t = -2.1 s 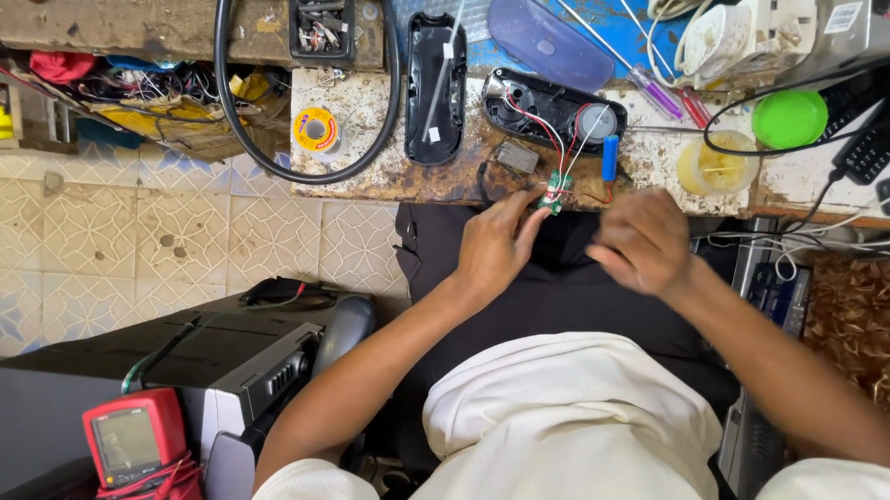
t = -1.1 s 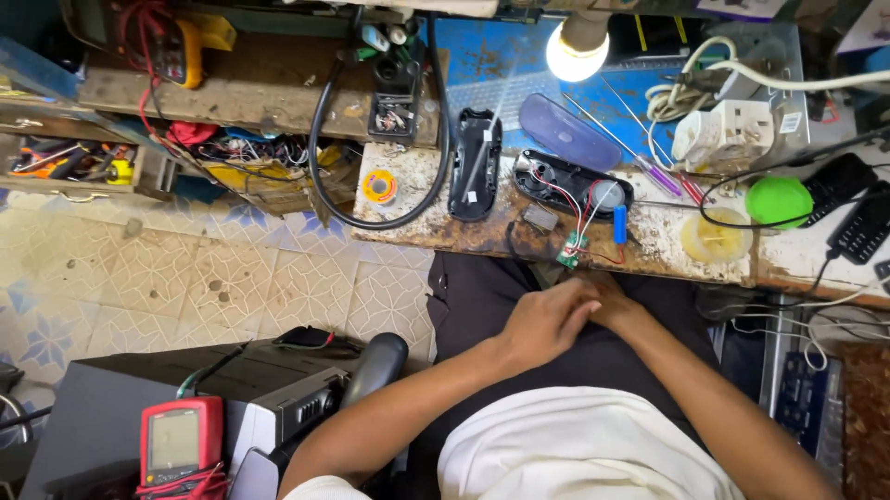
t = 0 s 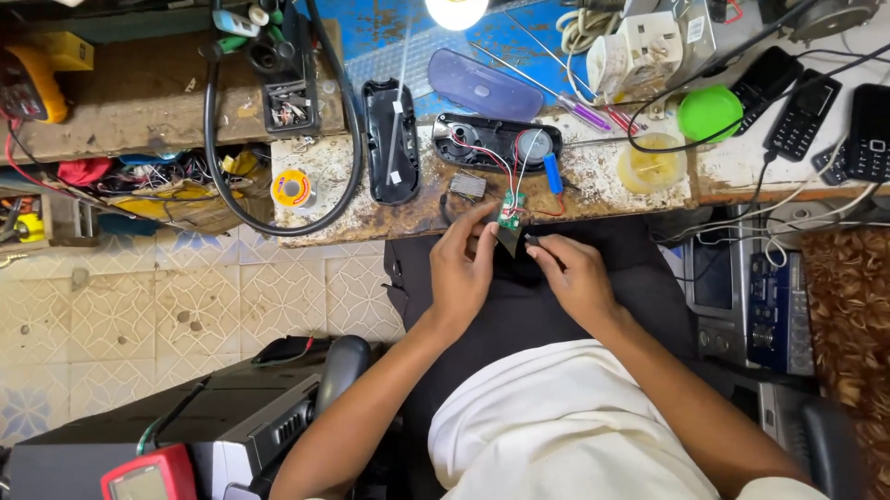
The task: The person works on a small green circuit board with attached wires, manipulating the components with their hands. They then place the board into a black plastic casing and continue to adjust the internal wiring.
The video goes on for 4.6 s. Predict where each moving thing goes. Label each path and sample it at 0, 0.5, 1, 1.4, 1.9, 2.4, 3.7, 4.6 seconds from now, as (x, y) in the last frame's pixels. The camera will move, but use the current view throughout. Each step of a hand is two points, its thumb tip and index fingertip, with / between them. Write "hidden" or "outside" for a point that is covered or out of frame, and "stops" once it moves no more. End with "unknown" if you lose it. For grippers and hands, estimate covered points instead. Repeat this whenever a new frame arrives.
small green circuit board: (512, 211) (511, 211) (511, 214) (513, 212) (513, 213) (513, 213) (512, 212) (513, 187)
black charging cable plug: (531, 240) (530, 227) (527, 227) (526, 228) (526, 229) (524, 228) (522, 227) (535, 183)
right hand: (530, 245)/(526, 243) (531, 237)/(538, 232) (529, 235)/(534, 229) (528, 236)/(533, 230) (528, 236)/(533, 231) (529, 236)/(533, 230) (526, 234)/(529, 230) (543, 182)/(544, 183)

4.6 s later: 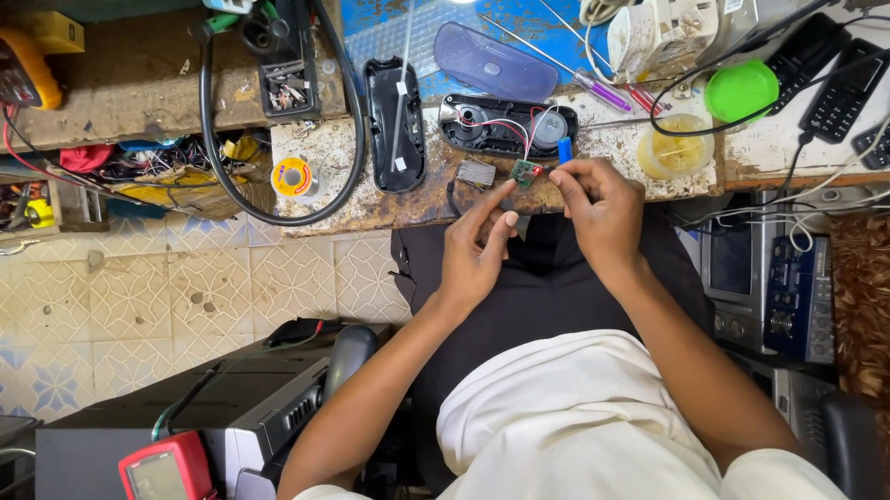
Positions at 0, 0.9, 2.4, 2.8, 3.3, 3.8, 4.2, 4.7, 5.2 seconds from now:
small green circuit board: (524, 174) (526, 176) (526, 178) (524, 179) (523, 180) (526, 188) (516, 197) (516, 201) (521, 202)
black charging cable plug: (548, 171) (547, 172) (546, 174) (546, 176) (545, 176) (547, 190) (529, 215) (533, 216) (541, 212)
left hand: (511, 216)/(511, 182) (506, 213)/(507, 181) (504, 211)/(506, 180) (505, 211)/(506, 178) (504, 211)/(507, 180) (503, 210)/(511, 190) (507, 204)/(518, 219) (511, 209)/(520, 228) (500, 205)/(521, 216)
right hand: (557, 170)/(558, 171) (555, 170)/(556, 175) (557, 173)/(556, 177) (557, 174)/(556, 178) (555, 174)/(554, 178) (556, 189)/(556, 187) (537, 226)/(535, 215) (529, 222)/(530, 209) (539, 215)/(537, 210)

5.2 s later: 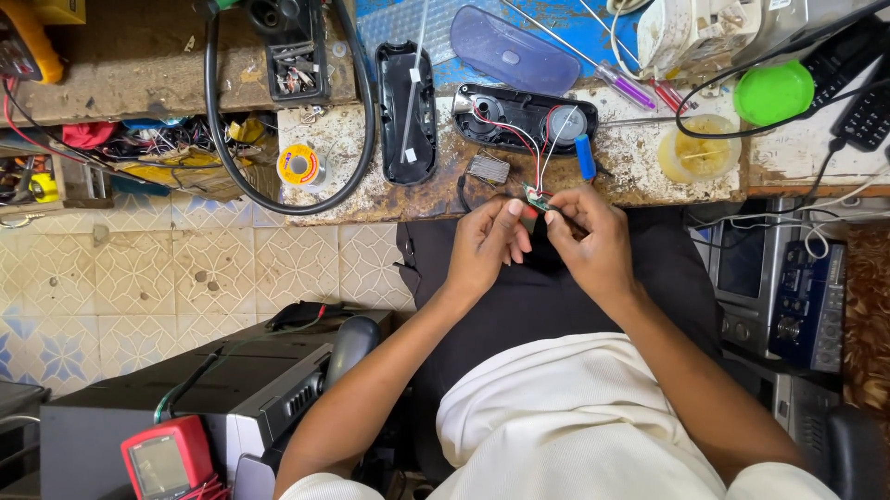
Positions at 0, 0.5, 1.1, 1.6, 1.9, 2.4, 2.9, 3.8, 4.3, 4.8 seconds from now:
small green circuit board: (535, 200) (534, 201) (532, 198) (532, 197) (532, 195) (545, 177) (559, 147) (562, 126) (525, 136) (526, 137)
small grey rectangular plate: (488, 168) (488, 168) (488, 168) (488, 168) (488, 168) (488, 168) (488, 168) (463, 175) hidden hidden
left hand: (514, 203)/(535, 216) (513, 205)/(534, 213) (524, 207)/(539, 219) (520, 206)/(538, 219) (517, 206)/(534, 218) (511, 206)/(537, 218) (514, 190)/(484, 139) (468, 186)/(460, 134) (488, 180)/(491, 151) (478, 179)/(488, 151)
right hand: (553, 214)/(552, 209) (550, 217)/(550, 211) (545, 222)/(549, 212) (549, 223)/(546, 213) (549, 236)/(548, 232) (559, 184)/(560, 168) (579, 154)/(580, 128) (584, 127)/(568, 110) (539, 133)/(533, 128) (540, 133)/(536, 127)

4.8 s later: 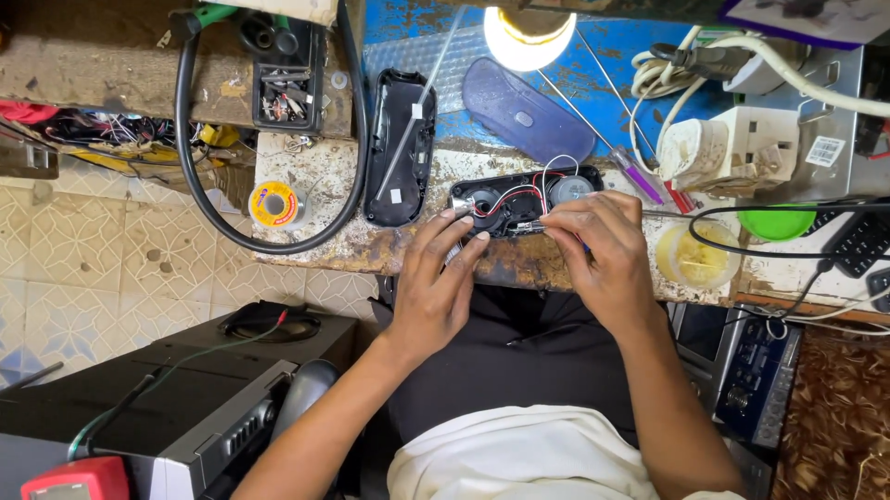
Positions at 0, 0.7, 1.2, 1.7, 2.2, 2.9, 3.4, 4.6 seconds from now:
small green circuit board: (528, 226) (525, 225) (527, 225) (528, 223) (554, 213) (566, 222) (569, 213) (534, 225)
blue cylindrical battery: (580, 238) (580, 238) (580, 238) (580, 238) (580, 238) (580, 238) (580, 238) (591, 201)
short black strap: hidden hidden hidden hidden hidden hidden (480, 246) (470, 115)
left hand: (471, 258)/(487, 235) (469, 258)/(488, 235) (470, 258)/(487, 234) (468, 257)/(485, 233) (491, 274)/(494, 246) (523, 256)/(522, 251) (449, 175)/(475, 142) (513, 219)/(496, 213)
right hand: (545, 225)/(542, 219) (542, 225)/(537, 217) (555, 225)/(537, 217) (560, 219)/(544, 215) (573, 217)/(573, 209) (587, 218)/(589, 208) (583, 215)/(590, 209) (565, 216)/(554, 222)

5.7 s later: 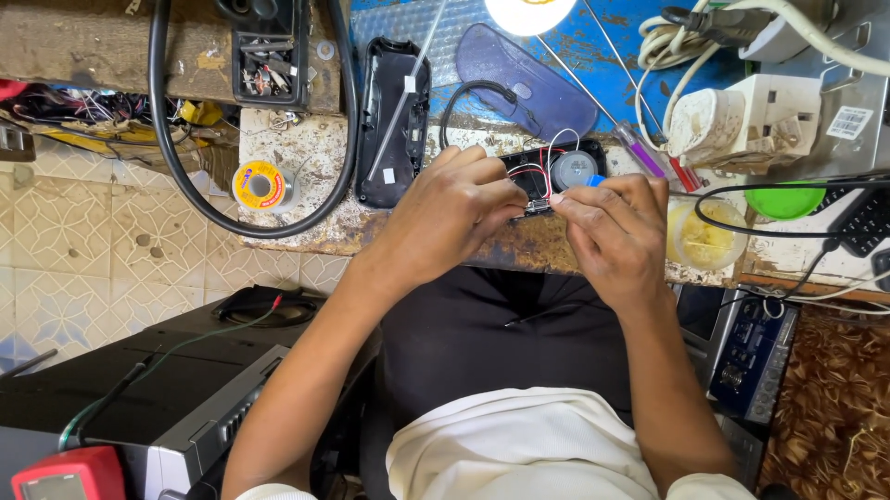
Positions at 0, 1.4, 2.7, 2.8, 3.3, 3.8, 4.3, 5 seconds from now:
small green circuit board: (537, 206) (537, 206) (541, 209) (541, 209) (538, 209) (537, 209) (532, 209) (511, 209)
black casing half with speaker: (538, 178) (539, 177) (539, 177) (539, 177) (538, 178) (538, 178) (528, 179) (518, 184)
blue cylindrical battery: (595, 182) (593, 181) (592, 179) (592, 179) hidden hidden hidden (578, 216)
left hand: (519, 212)/(516, 209) (519, 215)/(516, 209) (526, 220)/(517, 215) (526, 220)/(518, 215) (523, 221)/(511, 214) (518, 220)/(509, 216) (515, 244)/(524, 224) (527, 277)/(528, 237)
right hand: (572, 194)/(551, 199) (566, 194)/(551, 199) (569, 197)/(552, 200) (569, 197)/(553, 200) (566, 199)/(550, 202) (565, 203)/(549, 203) (554, 205)/(547, 201) (538, 204)/(520, 208)

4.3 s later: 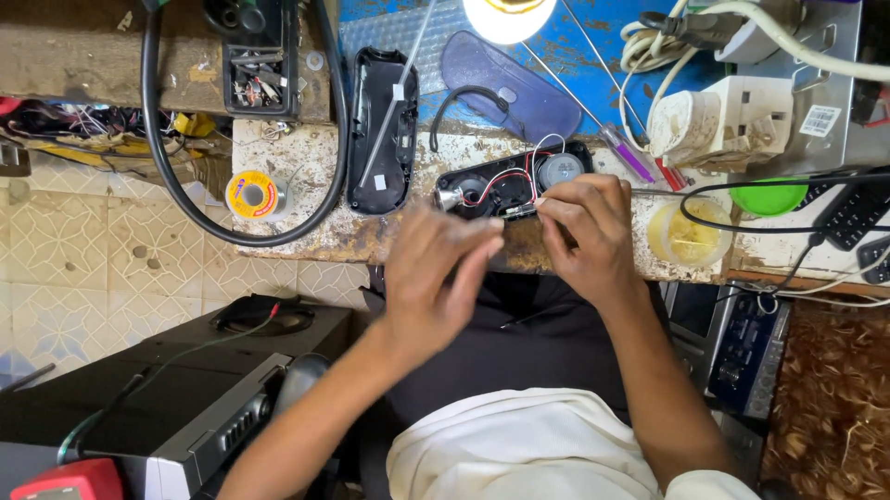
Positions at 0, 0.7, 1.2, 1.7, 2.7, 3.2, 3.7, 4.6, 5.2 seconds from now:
small green circuit board: (520, 211) (500, 212) (503, 213) (502, 213) (517, 204) stops
blue cylindrical battery: hidden (561, 217) (562, 216) (568, 193) (566, 221) (570, 203) (585, 204) (603, 193) (550, 190)
left hand: (502, 245)/(510, 225) (518, 278)/(517, 239) (500, 268)/(496, 236) (507, 268)/(504, 230) (507, 268)/(506, 235) (507, 267)/(511, 237) (512, 275)/(512, 233) (511, 275)/(488, 209) (507, 277)/(487, 209)
right hand: (542, 206)/(534, 202) (526, 206)/(509, 211) (531, 204)/(511, 215) (535, 209)/(512, 216) (540, 208)/(538, 194) (573, 212)/(562, 198) (583, 207)/(571, 190) (607, 208)/(604, 179) (533, 196)/(535, 167)

